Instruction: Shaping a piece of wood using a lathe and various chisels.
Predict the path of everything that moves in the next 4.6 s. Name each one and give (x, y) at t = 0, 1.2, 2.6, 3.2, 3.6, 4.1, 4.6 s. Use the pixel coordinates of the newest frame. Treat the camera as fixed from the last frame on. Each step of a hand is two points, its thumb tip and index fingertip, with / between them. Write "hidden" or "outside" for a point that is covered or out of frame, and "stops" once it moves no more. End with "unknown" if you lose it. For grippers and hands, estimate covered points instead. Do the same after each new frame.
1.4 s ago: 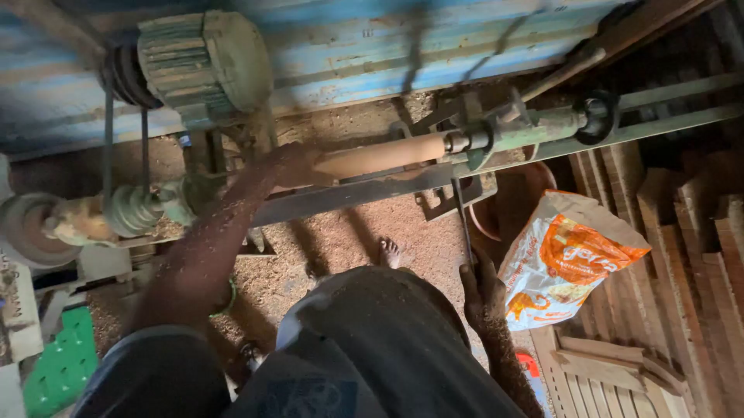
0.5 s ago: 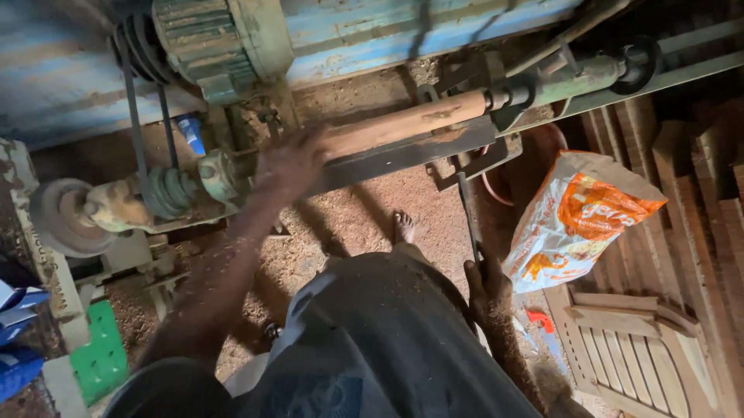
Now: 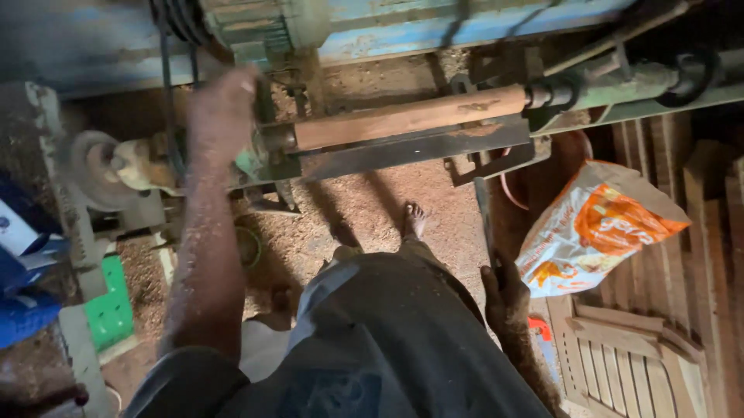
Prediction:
long metal turning chisel: (491, 250) (506, 240) (506, 226) (496, 230) (500, 233) (504, 230) (503, 225)
left hand: (246, 87)/(256, 74) (351, 131)/(333, 118) (287, 101)/(270, 126) (344, 108)/(332, 100) (316, 192)/(287, 177) (372, 107)/(363, 102) (375, 131)/(361, 103)
right hand: (484, 269)/(496, 252) (498, 256)/(511, 238) (501, 246)/(515, 231) (493, 245)/(504, 229) (496, 249)/(507, 231) (499, 247)/(511, 233) (496, 241)/(509, 222)

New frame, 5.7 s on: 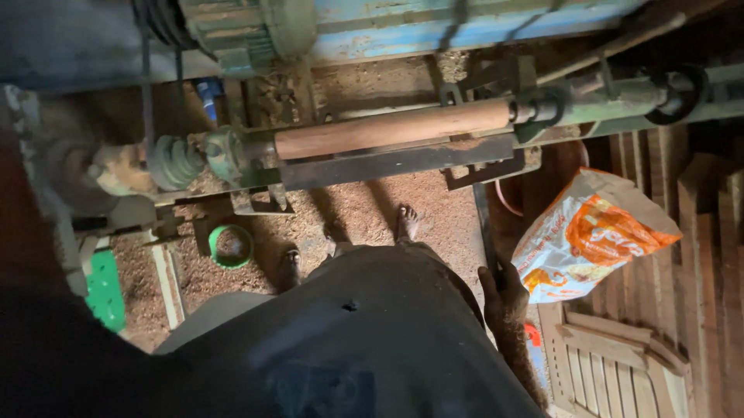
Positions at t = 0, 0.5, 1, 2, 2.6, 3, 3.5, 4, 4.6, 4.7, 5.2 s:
long metal turning chisel: (489, 253) (496, 254) (510, 241) (523, 200) (521, 197) (515, 197) (511, 196) (506, 196) (502, 196) stops
left hand: (274, 149)/(278, 141) (312, 153)/(321, 139) (365, 187)/(378, 173) (520, 168)/(522, 182) (517, 172)/(520, 185) (516, 174)/(515, 188) (509, 172)/(514, 181) (507, 175)/(504, 183) (503, 174)/(503, 184) (502, 175)/(501, 185) (496, 178)/(499, 185)
right hand: (481, 270)/(497, 256) (489, 269)/(504, 256) (503, 259)/(518, 235) (532, 215)/(535, 199) (531, 214)/(532, 199) (523, 220)/(525, 204) (521, 215)/(523, 200) (517, 215)/(518, 200) (511, 216)/(511, 203) (509, 217)/(510, 205) (511, 216)/(514, 188)

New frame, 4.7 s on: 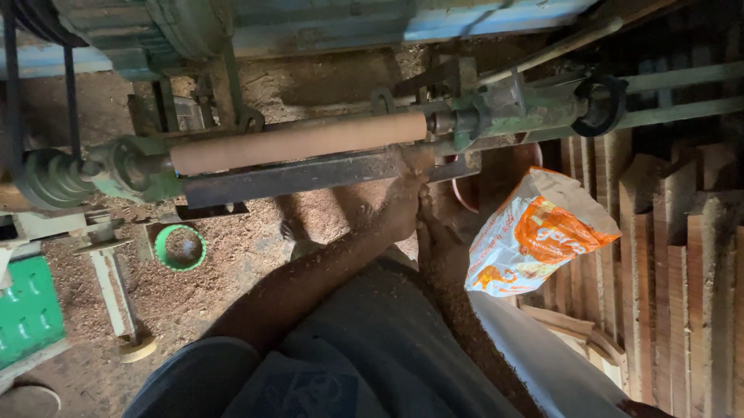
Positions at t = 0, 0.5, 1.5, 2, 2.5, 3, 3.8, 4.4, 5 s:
long metal turning chisel: (418, 199) (416, 200) (399, 203) (298, 233) (238, 231) (236, 229) (254, 225) (262, 225) (274, 222)
left hand: (424, 175)/(424, 185) (419, 177)/(423, 185) (397, 185)/(408, 195) (286, 208)/(312, 215) (221, 198)/(253, 204) (229, 193)/(259, 202) (251, 193)/(278, 202) (258, 191)/(285, 200) (272, 190)/(298, 199)
right hand: (422, 224)/(424, 210) (417, 225)/(422, 195) (400, 229)/(403, 211) (310, 266)/(320, 236) (244, 249)/(252, 230) (229, 254)/(247, 234) (249, 253)/(257, 238) (261, 252)/(267, 242) (273, 249)/(277, 237)

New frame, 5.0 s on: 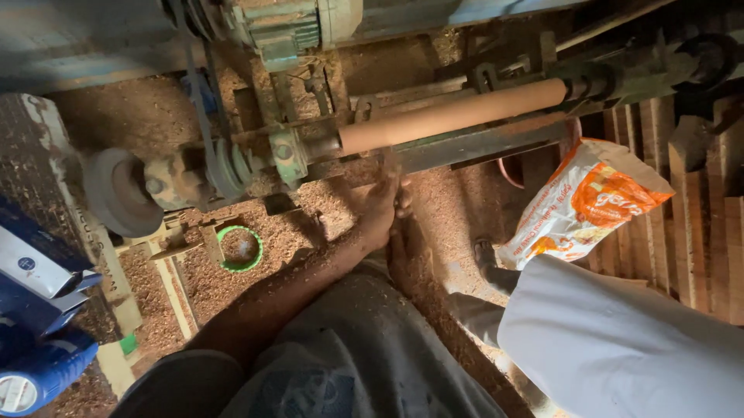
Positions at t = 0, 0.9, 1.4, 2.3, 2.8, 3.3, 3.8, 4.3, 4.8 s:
long metal turning chisel: (395, 207) (402, 208) (403, 206) (411, 203) (416, 203) (419, 204) (418, 204) (424, 203) (425, 202)
left hand: (396, 176)/(413, 183) (396, 175)/(420, 174) (405, 171)/(418, 180) (410, 169)/(427, 180) (416, 168)/(428, 183) (419, 170)/(427, 188) (415, 180)/(424, 191) (422, 167)/(430, 182) (427, 167)/(435, 178)
right hand: (398, 231)/(395, 220) (405, 233)/(402, 226) (407, 232)/(402, 224) (410, 226)/(407, 214) (417, 225)/(412, 218) (420, 222)/(416, 217) (421, 220)/(417, 217) (427, 211)/(415, 208) (429, 214)/(412, 212)

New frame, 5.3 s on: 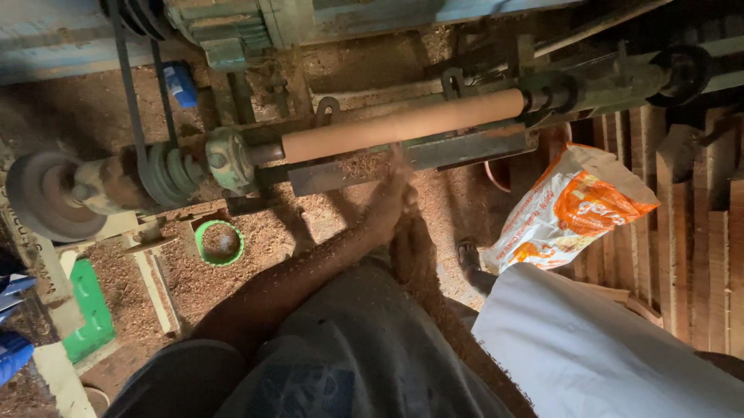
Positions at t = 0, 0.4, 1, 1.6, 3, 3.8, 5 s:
long metal turning chisel: (403, 204) (405, 205) (411, 205) (414, 206) (416, 203) (418, 202) (423, 202)
left hand: (402, 169)/(418, 183) (405, 163)/(420, 182) (418, 173)/(420, 186) (414, 183)/(417, 181) (416, 196)/(418, 178) (390, 203)/(389, 197) (422, 184)/(419, 194)
right hand: (406, 218)/(396, 220) (406, 219)/(398, 225) (411, 221)/(407, 222) (411, 224)/(412, 211) (414, 224)/(412, 224) (418, 219)/(416, 215) (416, 226)/(419, 213)

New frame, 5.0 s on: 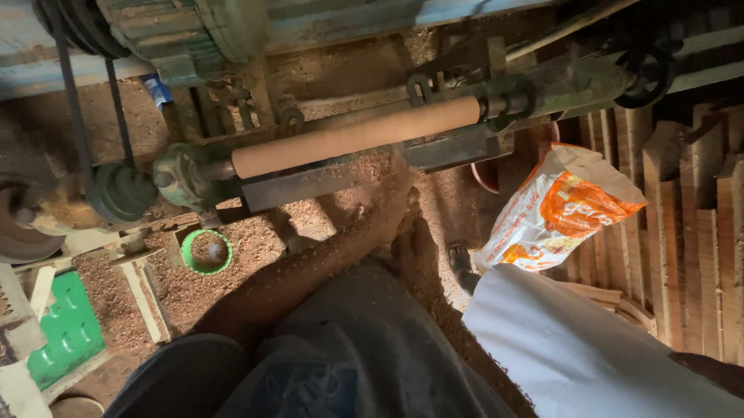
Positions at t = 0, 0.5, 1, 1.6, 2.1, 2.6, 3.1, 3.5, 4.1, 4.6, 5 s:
long metal turning chisel: (407, 207) (398, 209) (397, 223) (420, 216) (406, 210) (409, 210) (414, 210) (419, 209) (425, 206) (430, 205) (434, 204)
black tailstock handwheel: (643, 77) (643, 77) (655, 58) (652, 76) stops
left hand: (406, 189)/(404, 198) (409, 179)/(409, 195) (397, 197)/(409, 217) (423, 183)/(429, 195) (405, 171)/(416, 186) (409, 176)/(419, 196) (413, 174)/(427, 187) (420, 171)/(427, 188) (425, 170)/(429, 197) (436, 172)/(444, 187) (436, 168)/(444, 186)
right hand: (399, 231)/(403, 219) (480, 203)/(478, 199) (629, 45)/(649, 27) (473, 226)/(466, 223) (405, 245)/(406, 239) (407, 248)/(408, 234) (414, 243)/(414, 229) (414, 245)/(415, 232) (421, 238)/(422, 228) (430, 233)/(427, 243) (435, 232)/(434, 244)

